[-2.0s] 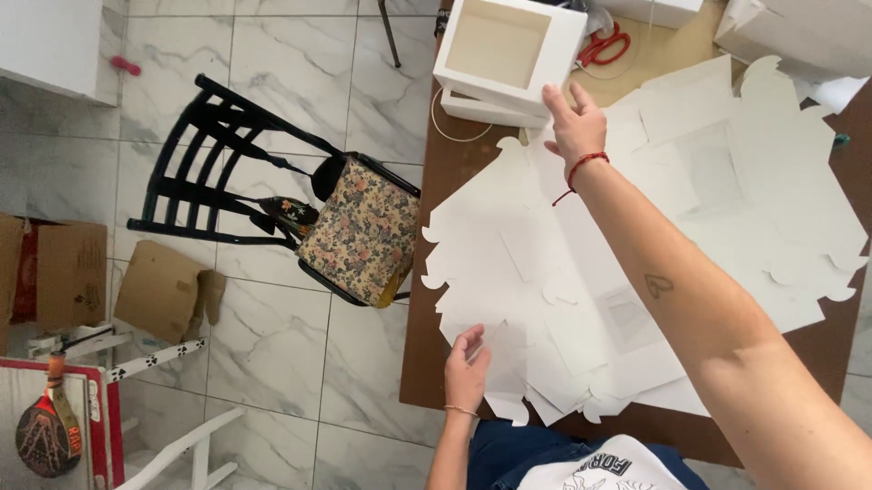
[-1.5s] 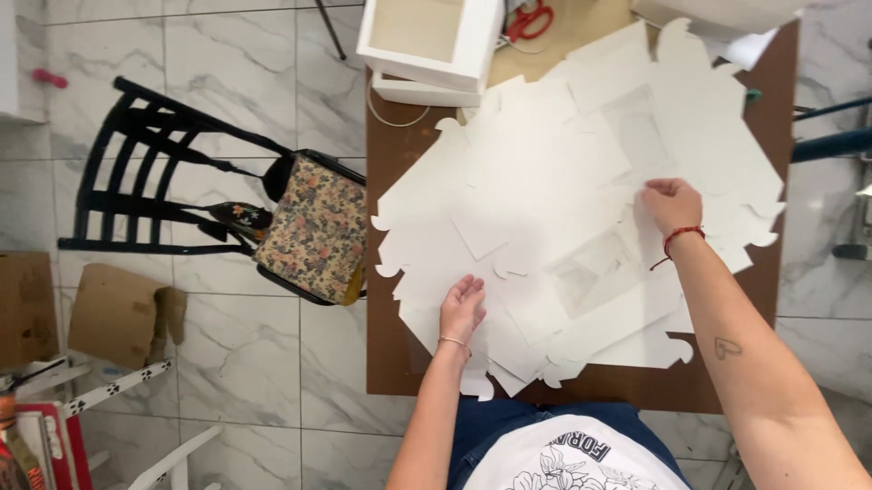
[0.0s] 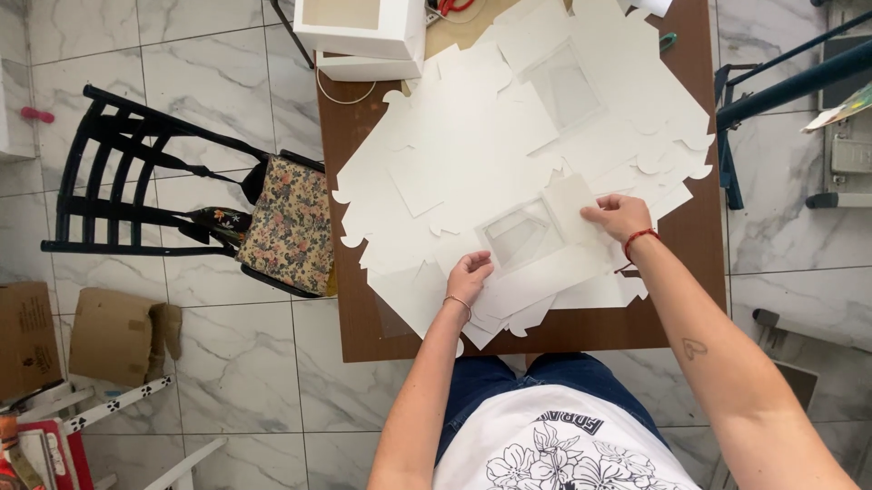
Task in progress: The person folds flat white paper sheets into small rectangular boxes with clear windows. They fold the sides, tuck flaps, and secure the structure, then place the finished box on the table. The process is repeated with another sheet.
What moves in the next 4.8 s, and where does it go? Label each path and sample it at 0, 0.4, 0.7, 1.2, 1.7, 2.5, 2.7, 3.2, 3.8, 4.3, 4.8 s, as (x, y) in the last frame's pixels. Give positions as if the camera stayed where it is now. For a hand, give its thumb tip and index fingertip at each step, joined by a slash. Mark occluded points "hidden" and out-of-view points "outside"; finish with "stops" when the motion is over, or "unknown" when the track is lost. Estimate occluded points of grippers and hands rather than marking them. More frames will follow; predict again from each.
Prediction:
white die-cut box sheet with window: (488, 207) (556, 197) (593, 191) (530, 203) (519, 207) (525, 207) (530, 205) (532, 201) (539, 208) (538, 210) (535, 197)
left hand: (494, 269)/(488, 255) (491, 243)/(470, 204) (513, 214)/(501, 170) (471, 266)/(461, 268) (533, 284)/(507, 254) (475, 314)/(461, 296) (481, 310)/(469, 298) (522, 329)/(506, 292) (503, 310)/(509, 295) (504, 280)/(505, 275) (502, 264)/(490, 251)
right hand: (583, 214)/(595, 208) (684, 181)/(673, 165) (802, 68)/(741, 105) (597, 253)/(608, 239) (527, 283)/(546, 245) (586, 302)/(598, 295) (590, 302)/(595, 296) (552, 328)/(576, 282) (576, 318)/(563, 298) (585, 287)/(576, 282) (575, 251)/(600, 236)

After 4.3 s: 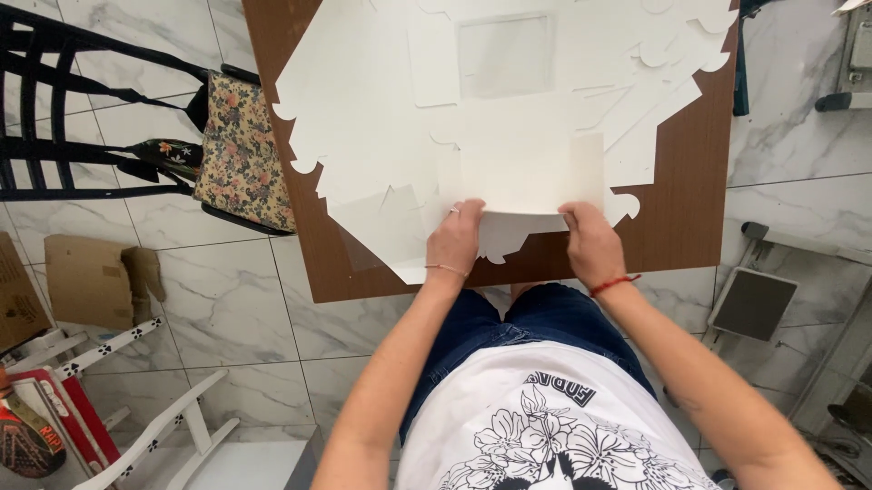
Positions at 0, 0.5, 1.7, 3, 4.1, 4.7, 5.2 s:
white die-cut box sheet with window: (515, 125) (513, 111) (515, 156) (525, 154) (527, 159) (525, 145) (514, 143)
left hand: (479, 212)/(480, 206) (478, 193)/(463, 178) (490, 173)/(480, 152) (459, 127)/(450, 130) (451, 134)/(443, 132) (428, 126)/(420, 118) (510, 136)/(490, 99)
right hand: (571, 216)/(561, 211) (561, 174)/(591, 154) (527, 188)/(540, 147) (628, 105)/(672, 79) (638, 115)/(695, 91) (621, 124)/(629, 121) (514, 140)/(529, 108)

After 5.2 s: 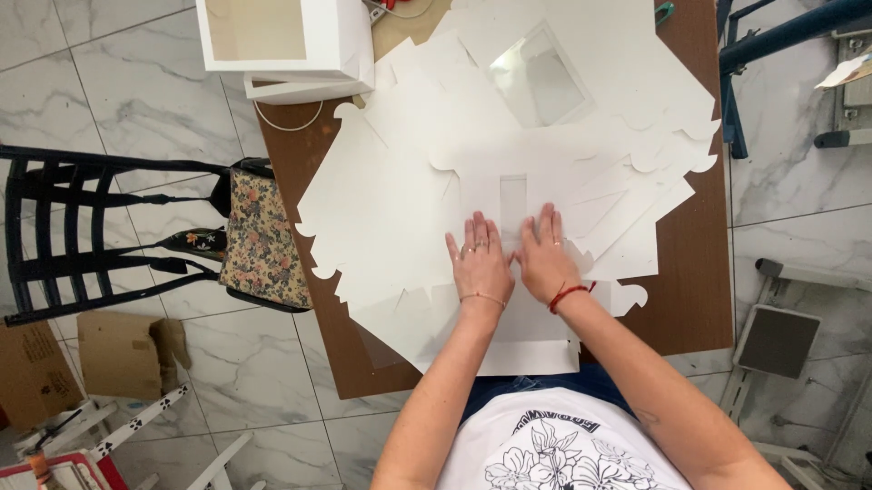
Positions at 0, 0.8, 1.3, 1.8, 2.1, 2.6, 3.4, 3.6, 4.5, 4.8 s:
white die-cut box sheet with window: (518, 259) (524, 249) (531, 255) (528, 273) (528, 276) (525, 273) (514, 274) (518, 279) (480, 249) (480, 242)
left hand: (513, 255)/(491, 223) (458, 181)/(446, 154) (486, 170)/(483, 153) (476, 200)/(474, 194) (483, 211)/(485, 216) (480, 204)/(485, 194) (469, 246)/(480, 231) (517, 315)/(521, 313) (502, 320)/(504, 315) (574, 306)/(551, 287)
right hand: (517, 254)/(528, 222) (566, 153)/(594, 130) (576, 159)/(574, 151) (577, 194)/(582, 204) (579, 201)/(574, 197) (565, 204)/(567, 213) (618, 238)/(627, 224) (594, 323)/(605, 319) (579, 290)/(583, 283) (581, 317)/(578, 290)

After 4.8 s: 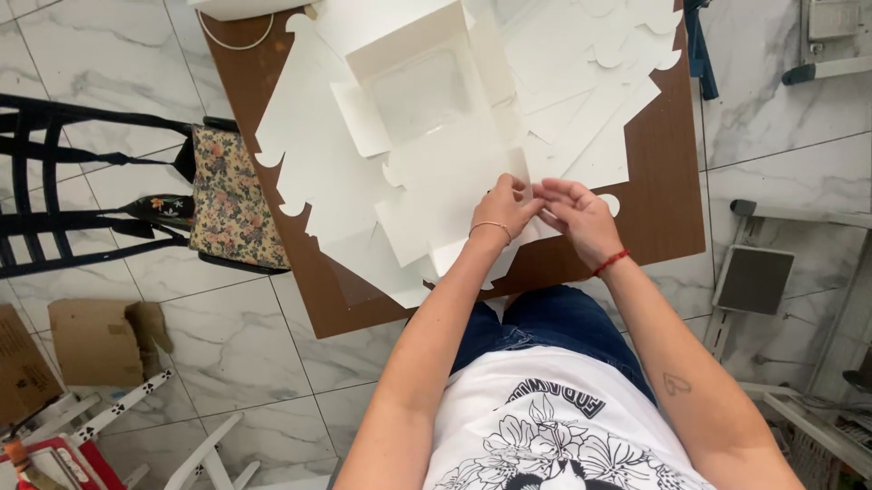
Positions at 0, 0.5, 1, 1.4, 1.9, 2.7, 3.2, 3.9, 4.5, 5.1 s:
white die-cut box sheet with window: (443, 143) (440, 142) (442, 133) (441, 134) (447, 133) (454, 132) (458, 132) (453, 135) (458, 129) (444, 142)
left hand: (543, 204)/(520, 192) (518, 197)/(518, 188) (527, 199)/(519, 201) (505, 212)/(508, 195) (523, 200)/(515, 186) (385, 249)/(435, 214) (467, 221)/(460, 215) (480, 215)/(476, 212) (474, 226)/(474, 226) (397, 204)/(383, 196)
right hand: (548, 206)/(544, 181) (537, 236)/(544, 229) (530, 212)/(541, 211) (525, 202)/(536, 202) (525, 199)/(541, 195) (438, 248)/(458, 239) (477, 266)/(486, 265) (479, 267)/(489, 270) (469, 242)/(486, 236) (559, 158)/(566, 142)

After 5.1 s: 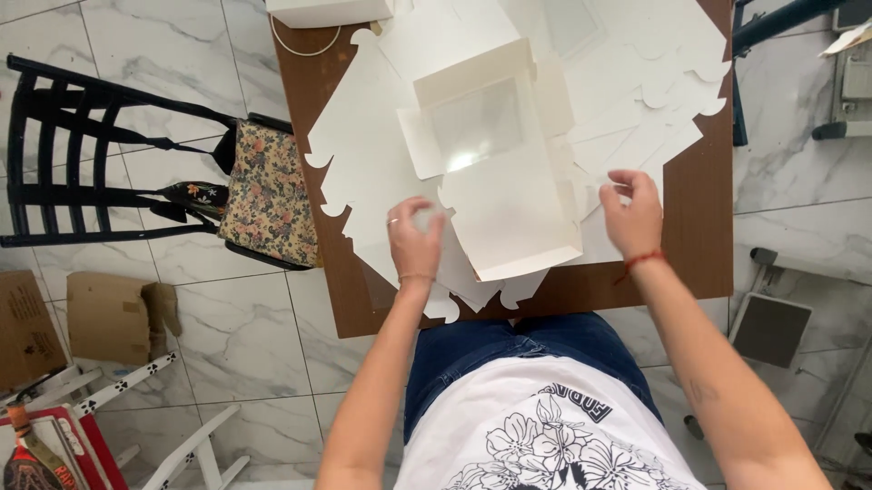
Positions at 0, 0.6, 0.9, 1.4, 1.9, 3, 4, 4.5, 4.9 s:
white die-cut box sheet with window: (495, 163) (486, 174) (493, 189) (507, 242) (513, 245) (527, 265) (524, 241) (522, 235) (526, 263)
left hand: (442, 216)/(429, 207) (554, 208)/(549, 209) (540, 234)/(545, 221) (547, 258)/(550, 251) (558, 263)/(558, 255) (579, 270)/(569, 258) (568, 275)/(567, 279) (569, 272)/(573, 273) (571, 269)/(565, 261)
right hand: (604, 190)/(612, 176) (539, 174)/(544, 168) (546, 181)/(550, 183) (559, 251)/(573, 237) (562, 260)/(578, 239) (569, 272)/(577, 255) (576, 249)/(581, 241) (571, 248)/(572, 236) (574, 265)/(573, 252)

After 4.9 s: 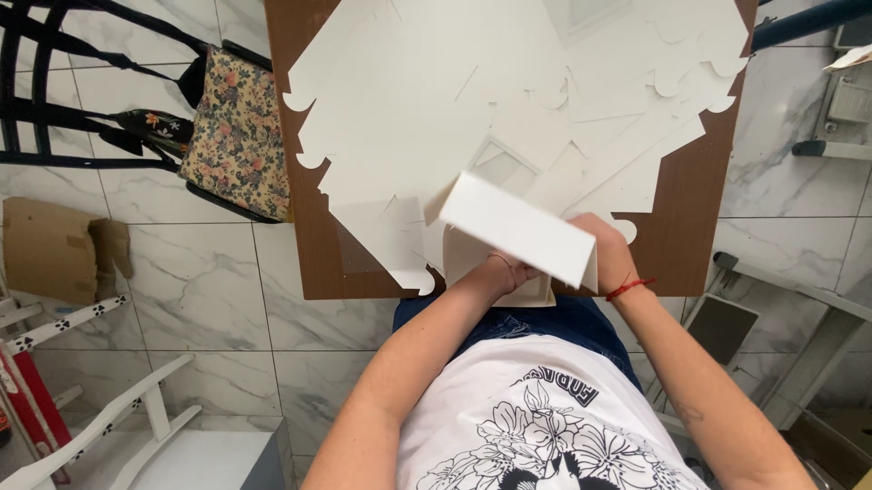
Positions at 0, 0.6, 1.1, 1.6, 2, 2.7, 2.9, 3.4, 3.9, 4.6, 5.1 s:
white die-cut box sheet with window: (511, 241) (509, 248) (504, 244) (491, 237) (478, 237) (481, 229) (492, 236) (500, 231) (497, 230) (500, 238) (493, 225)
left hand: (554, 252)/(549, 244) (551, 254)/(542, 248) (553, 260)/(535, 252) (430, 274)/(409, 260) (417, 274)/(427, 266) (406, 259)/(406, 255) (421, 249)/(418, 252) (414, 233)/(416, 237) (408, 257)/(411, 260) (426, 240)/(429, 240) (418, 228)/(433, 221)
right hand: (560, 248)/(561, 234) (551, 268)/(572, 258) (550, 263)/(569, 250) (523, 319)/(554, 332) (449, 216)/(437, 212) (438, 207)/(433, 211) (462, 199)/(455, 205) (463, 203)/(459, 208) (468, 202)/(463, 208) (445, 219)/(448, 220) (445, 208)/(438, 199)

